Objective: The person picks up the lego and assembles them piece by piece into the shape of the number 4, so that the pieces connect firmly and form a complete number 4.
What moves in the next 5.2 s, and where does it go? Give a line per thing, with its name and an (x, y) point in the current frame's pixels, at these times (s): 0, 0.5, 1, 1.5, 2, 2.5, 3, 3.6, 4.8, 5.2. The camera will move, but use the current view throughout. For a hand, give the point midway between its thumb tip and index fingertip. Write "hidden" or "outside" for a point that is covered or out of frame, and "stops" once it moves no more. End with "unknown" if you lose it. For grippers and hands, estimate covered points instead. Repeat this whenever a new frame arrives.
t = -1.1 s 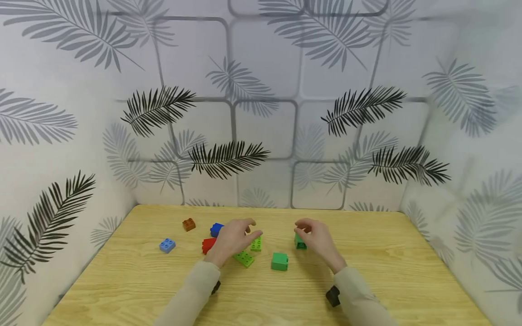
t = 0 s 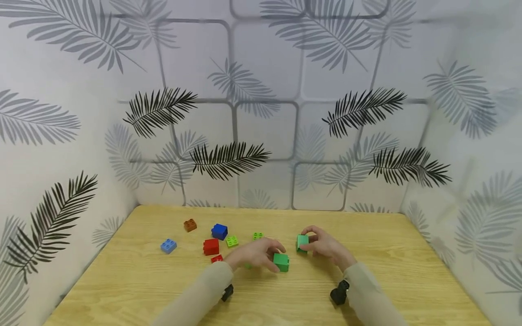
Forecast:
green square lego brick: (303, 243) (299, 245) (295, 247) (294, 250) (293, 250) (291, 252) (289, 253) (286, 257) stops
green square lego brick: (281, 262) (281, 262) (277, 258) (277, 248) (280, 240) (279, 235) (285, 237) (290, 242) stops
left hand: (283, 253) (284, 255) (279, 251) (277, 243) (280, 235) (281, 230) (287, 232) (291, 239) (284, 238) (270, 233)
right hand: (299, 234) (295, 237) (293, 241) (292, 242) (292, 242) (290, 243) (289, 243) (287, 246) (288, 232) (287, 233)

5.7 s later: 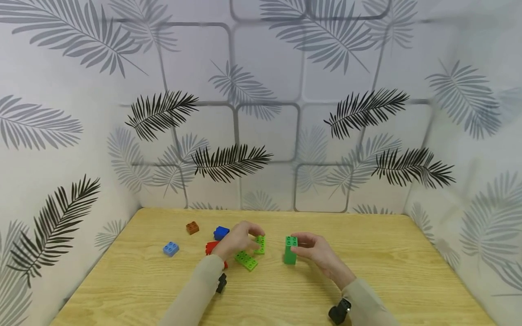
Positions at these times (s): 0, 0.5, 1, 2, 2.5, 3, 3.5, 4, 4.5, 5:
long lime green lego plate: (260, 244) (260, 243) (260, 237) (262, 228) (269, 232) (277, 233) (285, 238) stops
left hand: (264, 234) (266, 238) (267, 235) (273, 224) (278, 226) (284, 227) (291, 231) stops

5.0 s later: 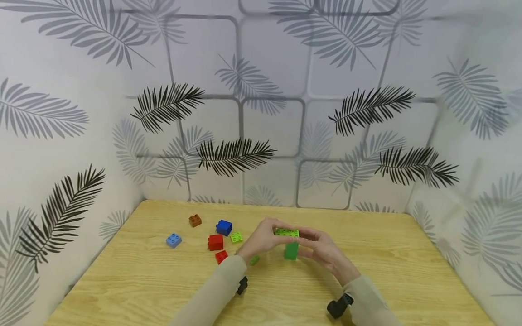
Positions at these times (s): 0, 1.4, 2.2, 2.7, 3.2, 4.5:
long lime green lego plate: (254, 260) (254, 260) (251, 253) (251, 252) (257, 243) (261, 228)
left hand: (295, 229) (268, 230) (257, 247) (256, 250) (262, 239) (271, 224)

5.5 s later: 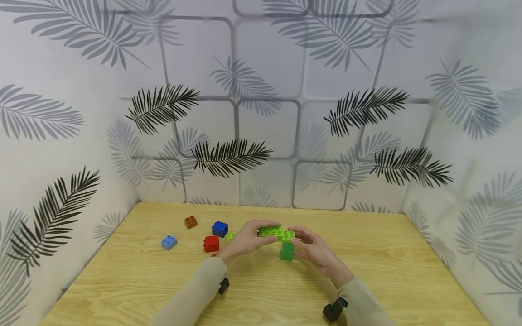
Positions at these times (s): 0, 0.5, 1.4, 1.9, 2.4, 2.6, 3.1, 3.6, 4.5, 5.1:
left hand: (280, 226) (281, 224) (281, 225) (275, 225) (263, 222) (254, 222) (237, 234) (230, 246) (228, 252) (224, 253)

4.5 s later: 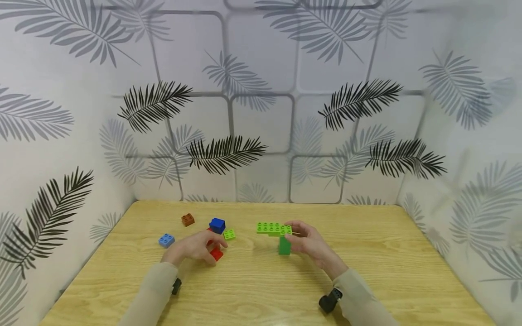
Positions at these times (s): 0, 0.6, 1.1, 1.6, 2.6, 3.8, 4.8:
small flat red lego plate: (216, 254) (217, 254) (225, 245) (230, 236) (253, 232) (259, 233) (261, 236)
left hand: (226, 248) (222, 249) (230, 240) (237, 231) (260, 225) (267, 223) (267, 219)

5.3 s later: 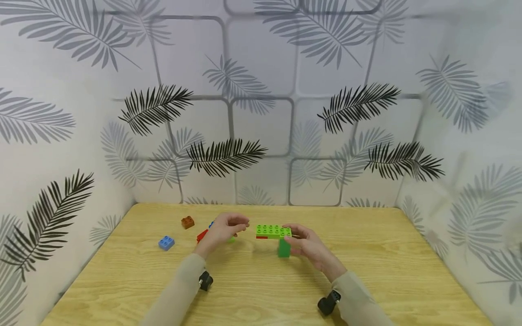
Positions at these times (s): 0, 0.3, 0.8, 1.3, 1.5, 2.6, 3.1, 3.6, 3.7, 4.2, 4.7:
small lime green lego plate: hidden (230, 240) (230, 236) (233, 236) (236, 235) (247, 219) (256, 218) (267, 218) (269, 218) (282, 223) (285, 228)
left hand: (250, 219) (241, 225) (236, 231) (240, 231) (243, 229) (255, 214) (261, 213) (270, 213) (271, 213) (282, 219) (285, 224)

